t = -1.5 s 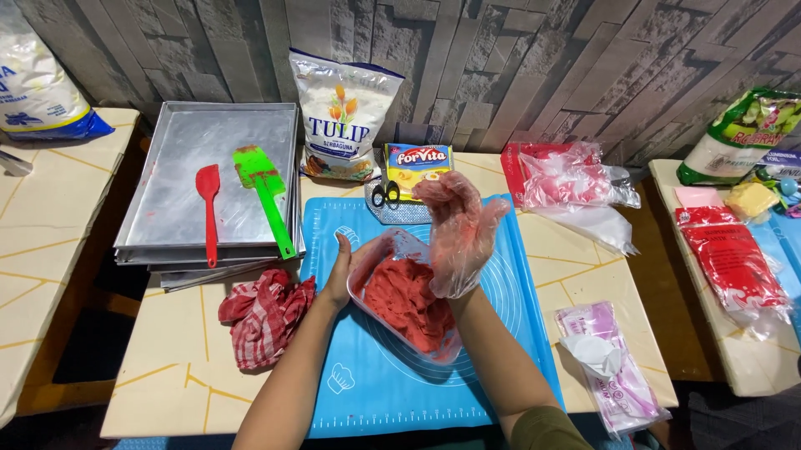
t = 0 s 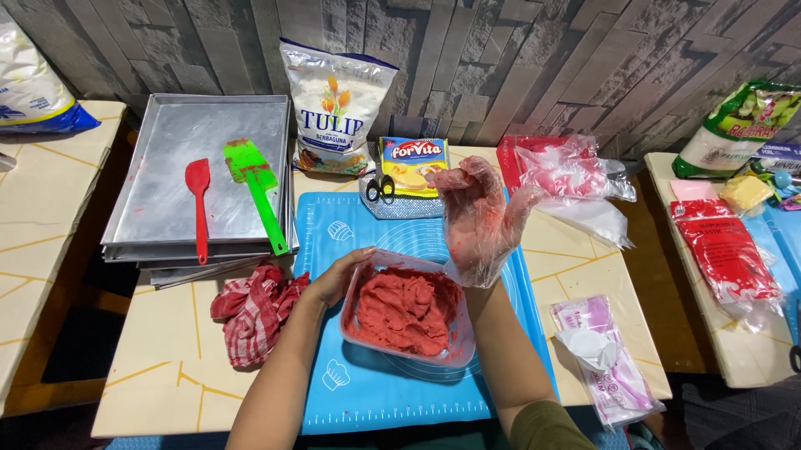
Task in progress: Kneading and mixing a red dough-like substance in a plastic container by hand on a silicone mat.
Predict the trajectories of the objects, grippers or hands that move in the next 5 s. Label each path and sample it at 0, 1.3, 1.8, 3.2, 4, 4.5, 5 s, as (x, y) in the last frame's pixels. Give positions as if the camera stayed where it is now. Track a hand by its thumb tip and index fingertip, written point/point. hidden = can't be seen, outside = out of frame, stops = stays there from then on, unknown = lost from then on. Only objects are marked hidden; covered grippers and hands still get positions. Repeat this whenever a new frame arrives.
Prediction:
clear plastic container: (408, 312) (391, 245) (401, 255) (391, 250) (386, 256) (385, 251) (398, 271)
red dough: (405, 310) (383, 253) (381, 257) (382, 250) (360, 256) (369, 255) (386, 283)
left hand: (370, 247)/(390, 258) (354, 257)/(367, 215) (350, 231)/(358, 211) (354, 266)/(357, 215) (329, 231)/(335, 210) (340, 249)/(349, 212) (343, 237)/(355, 213)
right hand: (536, 195)/(471, 159) (398, 230)/(392, 220) (415, 241)/(395, 225) (405, 228)/(399, 215) (382, 274)/(352, 246) (390, 244)/(377, 232) (368, 259)/(359, 265)

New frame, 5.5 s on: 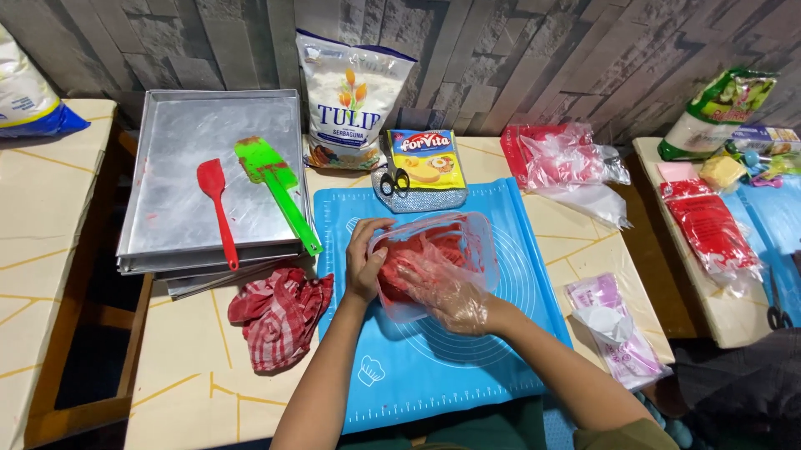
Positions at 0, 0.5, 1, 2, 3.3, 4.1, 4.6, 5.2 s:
clear plastic container: (434, 265) (432, 268) (434, 271) (437, 264) (428, 257) (413, 245) stops
left hand: (387, 254)/(395, 222) (387, 253)/(398, 224) (389, 256)/(400, 227) (394, 256)/(400, 225) (392, 228)/(380, 213) (408, 259)/(399, 249) (429, 273)/(432, 269) (458, 301)/(465, 301)
right hand: (424, 305)/(398, 285) (476, 273)/(454, 262) (434, 301)/(427, 303) (436, 255)/(439, 248) (519, 236)/(477, 215) (541, 213)/(495, 180) (520, 209)/(481, 179) (546, 219)/(504, 176)

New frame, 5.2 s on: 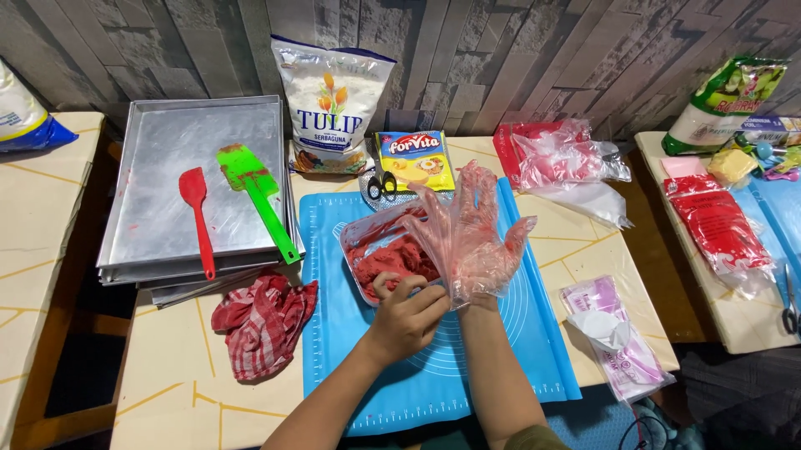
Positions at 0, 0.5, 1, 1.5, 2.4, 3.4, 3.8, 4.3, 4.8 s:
left hand: (440, 305)/(447, 304) (453, 312)/(445, 291) (437, 305)/(445, 306) (464, 342)/(418, 271) (451, 323)/(427, 288) (396, 327)/(358, 271) (323, 298)/(304, 277) (274, 314)/(272, 310) (316, 315)/(289, 269)
right hand: (528, 219)/(485, 174) (526, 226)/(486, 176) (510, 227)/(468, 178) (532, 223)/(489, 167) (538, 233)/(504, 177) (545, 234)/(486, 175) (541, 221)/(475, 202) (526, 216)/(467, 206) (522, 213)/(465, 207)

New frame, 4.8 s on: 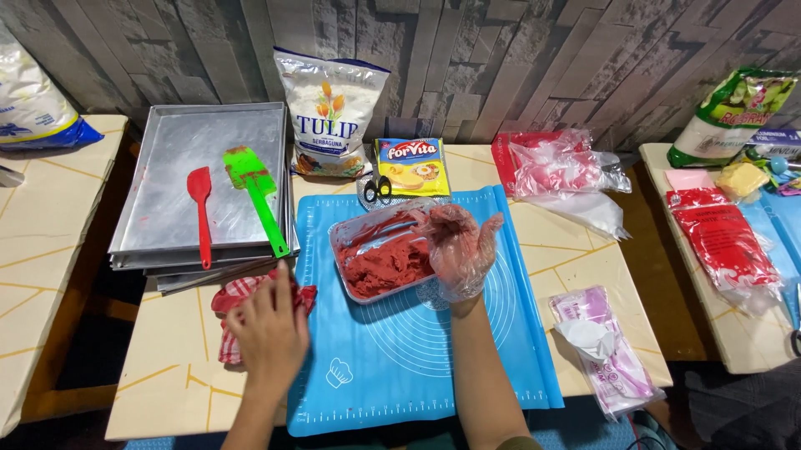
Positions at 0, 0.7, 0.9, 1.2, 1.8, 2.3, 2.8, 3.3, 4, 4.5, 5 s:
clear plastic container: (389, 251) (406, 253) (407, 253) (398, 265) (388, 261) (397, 267) (395, 268) (395, 274) (395, 267) (393, 268) (386, 258)
red dough: (387, 265) (399, 263) (397, 265) (391, 266) (380, 264) (382, 267) (373, 270) (378, 276) (382, 268) (380, 269) (367, 261)
left hand: (306, 310)/(280, 264) (357, 235)/(355, 217) (365, 238)/(363, 214) (345, 253)/(339, 215) (345, 253)/(338, 218) (352, 274)/(358, 226) (343, 250)/(356, 224) (342, 256)/(348, 224) (352, 255)/(346, 220) (342, 268)/(337, 232) (328, 245)/(330, 231)
right hand: (501, 217)/(445, 210) (457, 206)/(434, 213) (448, 213)/(432, 218) (433, 221)/(423, 221) (411, 236)/(406, 231) (415, 251)/(421, 253) (369, 258)/(372, 258) (358, 281)/(362, 283) (422, 255)/(410, 241) (399, 250)/(406, 262) (339, 288)/(375, 264)

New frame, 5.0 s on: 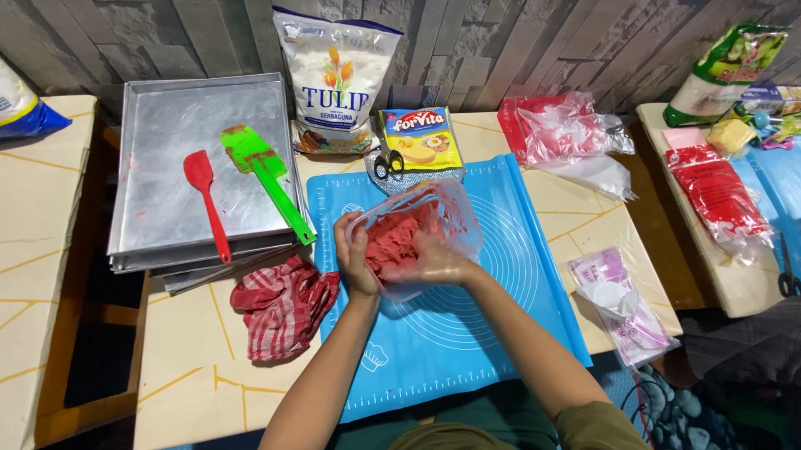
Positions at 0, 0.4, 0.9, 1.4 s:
clear plastic container: (417, 238) (415, 233) (424, 247) (428, 249)
left hand: (360, 229)/(356, 213) (364, 226)/(361, 208) (369, 226)/(373, 205) (376, 224)/(382, 203)
right hand: (377, 272)/(404, 245) (394, 262)/(402, 243) (398, 259)/(398, 236) (424, 256)/(428, 234)

